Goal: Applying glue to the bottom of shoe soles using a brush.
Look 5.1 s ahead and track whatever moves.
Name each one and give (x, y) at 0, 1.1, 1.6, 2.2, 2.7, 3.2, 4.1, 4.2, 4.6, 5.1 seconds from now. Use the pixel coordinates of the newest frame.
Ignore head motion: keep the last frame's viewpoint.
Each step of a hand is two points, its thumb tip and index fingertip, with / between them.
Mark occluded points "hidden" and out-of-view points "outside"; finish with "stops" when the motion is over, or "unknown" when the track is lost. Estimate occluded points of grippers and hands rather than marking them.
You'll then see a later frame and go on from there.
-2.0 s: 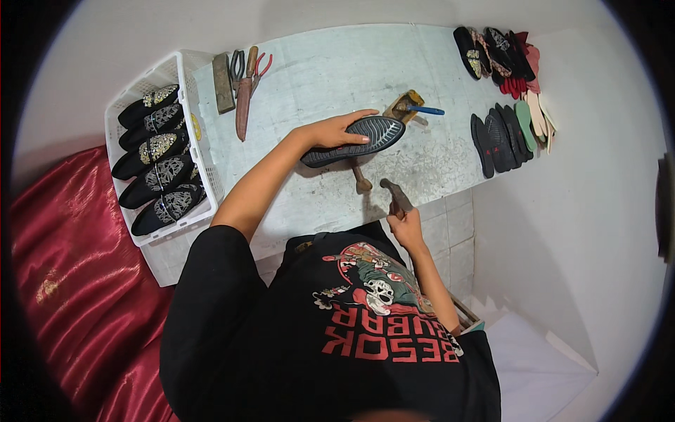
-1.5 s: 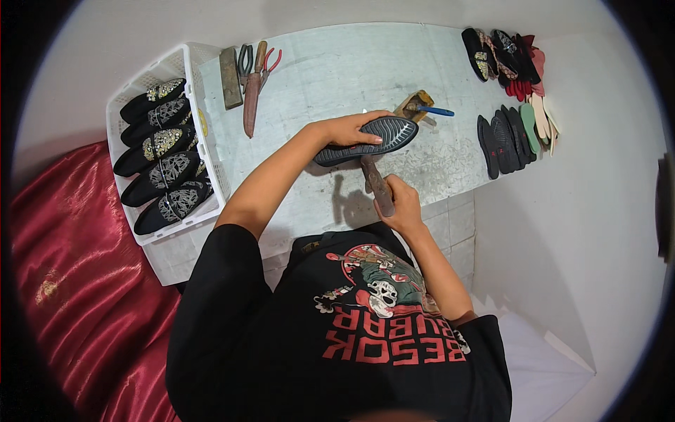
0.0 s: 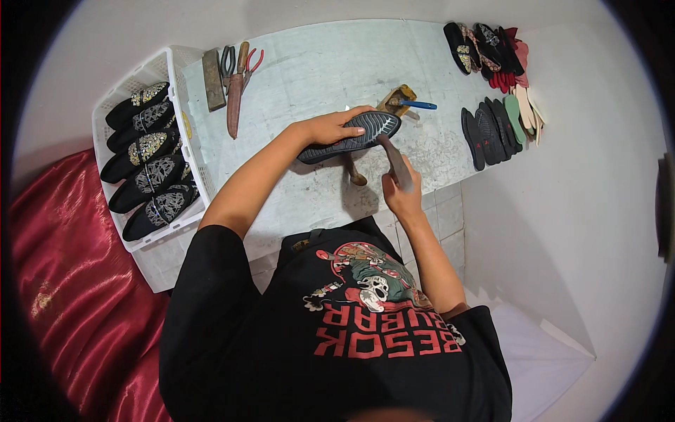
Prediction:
wooden-handled hammer: (399, 174) (405, 161) (405, 161) (412, 148) (411, 134) (415, 131) (408, 121) (404, 121) (408, 112) (393, 116)
left hand: (366, 133)/(373, 111) (363, 135)/(359, 123) (363, 142)/(373, 129) (361, 145)/(371, 134) (365, 147)/(374, 133) (365, 148)/(375, 134) (363, 149)/(366, 136) (360, 149)/(364, 136) stops
right hand: (385, 174)/(391, 168) (402, 165)/(398, 141) (400, 169)/(397, 153) (407, 156)/(409, 152) (406, 144)/(406, 140) (407, 140)/(408, 135) (403, 116)/(412, 111) (398, 122)/(407, 116) (401, 113)/(410, 110) (388, 122)/(399, 117)

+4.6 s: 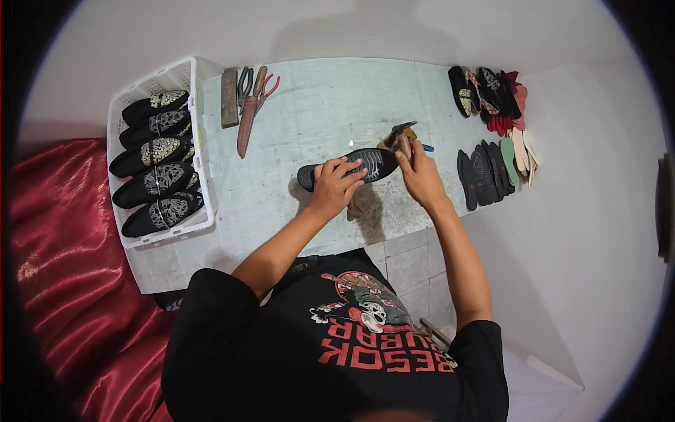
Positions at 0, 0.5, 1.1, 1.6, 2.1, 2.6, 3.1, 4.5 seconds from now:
wooden-handled hammer: (407, 152) (393, 155) (383, 158) (370, 164) (382, 169) (396, 170) (404, 173) (408, 182)
left hand: (361, 184)/(364, 172) (361, 184)/(362, 175) (357, 185)/(358, 176) (357, 183)/(359, 177) (358, 184)/(362, 174) (361, 184)/(362, 174) (361, 185)/(362, 175) (379, 153)/(372, 139)
right hand: (400, 153)/(409, 150) (388, 160)/(398, 156) (377, 161)/(390, 157) (364, 168)/(376, 166) (372, 175)/(383, 172) (389, 173)/(398, 173) (398, 174)/(407, 174) (402, 186)/(409, 183)

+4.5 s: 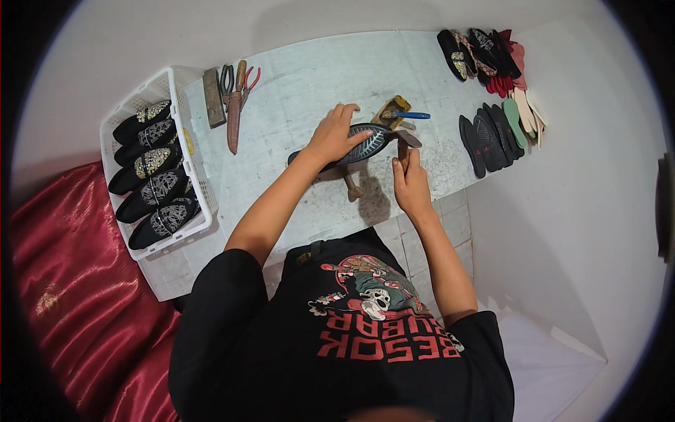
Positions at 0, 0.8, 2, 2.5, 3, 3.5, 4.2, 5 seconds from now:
wooden-handled hammer: (403, 156) (397, 172) (376, 191) (369, 193) (400, 186) (407, 146) (397, 129) (378, 132)
left hand: (368, 129)/(359, 116) (368, 134)/(361, 131) (371, 135)/(361, 136) (353, 137)/(357, 131) (350, 149)/(355, 134) (360, 164)/(365, 153) (361, 165)/(365, 152) (353, 164)/(364, 152)
right hand: (397, 161)/(405, 157) (386, 177)/(391, 163) (369, 197)/(376, 188) (363, 201)/(370, 194) (387, 188)/(394, 178) (404, 153)/(410, 152) (395, 134)/(401, 139) (371, 135)/(380, 136)

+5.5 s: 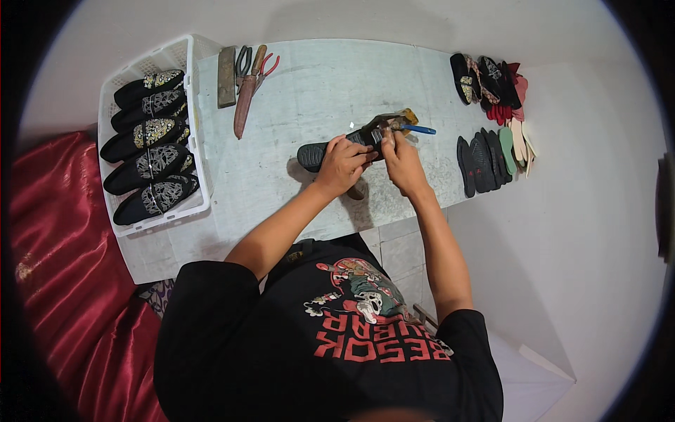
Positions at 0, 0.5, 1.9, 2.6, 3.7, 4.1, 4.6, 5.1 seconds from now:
wooden-handled hammer: (390, 138) (399, 155) (385, 164) (420, 177) (402, 185) (395, 194) stops
black loafer with gold embroidery and black sole: (348, 149) (347, 150) (353, 149) (350, 148) (334, 146) (338, 149) (339, 147) (370, 139)
left hand: (362, 165)/(371, 157) (367, 167)/(372, 157) (368, 167)/(371, 130) (369, 168)/(369, 128) (273, 164)/(267, 158) (294, 159)/(280, 146) (311, 175)/(288, 147) (332, 169)/(323, 137)
right hand: (385, 140)/(391, 146) (393, 159)/(399, 162) (377, 164)/(385, 168) (414, 181)/(420, 175) (390, 181)/(393, 167) (380, 151)/(378, 128) (385, 158)/(377, 134) (410, 142)/(405, 123)

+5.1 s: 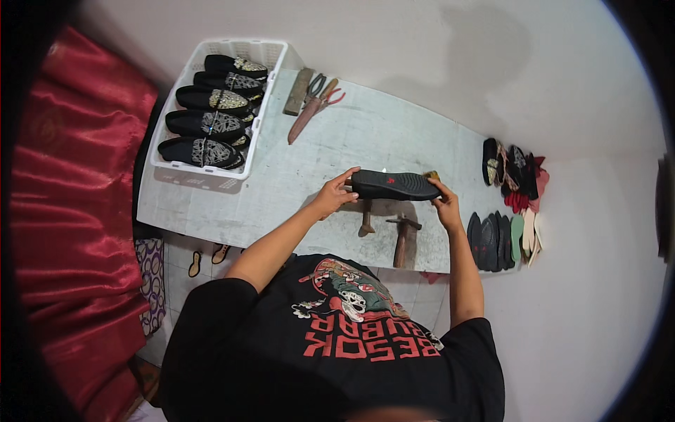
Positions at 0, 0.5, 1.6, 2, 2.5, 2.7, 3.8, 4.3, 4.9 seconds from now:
black loafer with gold embroidery and black sole: (395, 186) (412, 181) (400, 161) (334, 124) (247, 75) (227, 70) (229, 84) (231, 74) (238, 78)
left hand: (356, 197)/(358, 168) (377, 182)/(377, 153) (368, 154)/(359, 156) (287, 107)/(288, 123) (208, 59)/(203, 73) (195, 52)/(192, 61) (203, 84)/(210, 73) (216, 86)/(223, 77) (332, 213)/(341, 210)
right hand: (429, 197)/(429, 178) (440, 201)/(443, 181) (440, 161)/(431, 171) (381, 124)/(376, 135) (288, 78)/(282, 81) (262, 71)/(260, 74) (253, 96)/(257, 77) (249, 108)/(263, 79) (344, 231)/(340, 225)

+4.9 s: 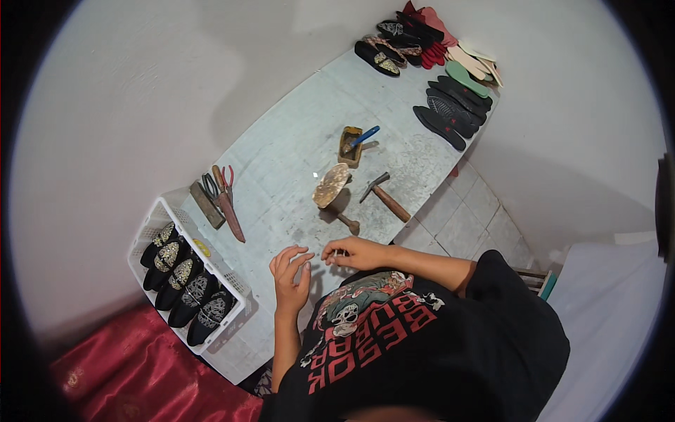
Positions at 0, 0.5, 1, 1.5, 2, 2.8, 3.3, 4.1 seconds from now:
black loafer with gold embroidery and no sole: (378, 59) (378, 59) (378, 59) (378, 59) (378, 59) (375, 60) (389, 58) (356, 111)
left hand: (308, 266)/(311, 257) (373, 232)/(375, 224) (388, 214)/(390, 207) (403, 195)/(405, 189) (416, 155)/(415, 152) (370, 73)/(356, 60) (386, 79)/(383, 75) (295, 115)/(322, 120)
right hand: (332, 263)/(326, 260) (400, 203)/(392, 200) (409, 222)/(404, 220) (423, 191)/(418, 190) (427, 157)/(425, 156) (385, 85)/(389, 86) (397, 88)/(399, 83) (396, 113)/(389, 100)

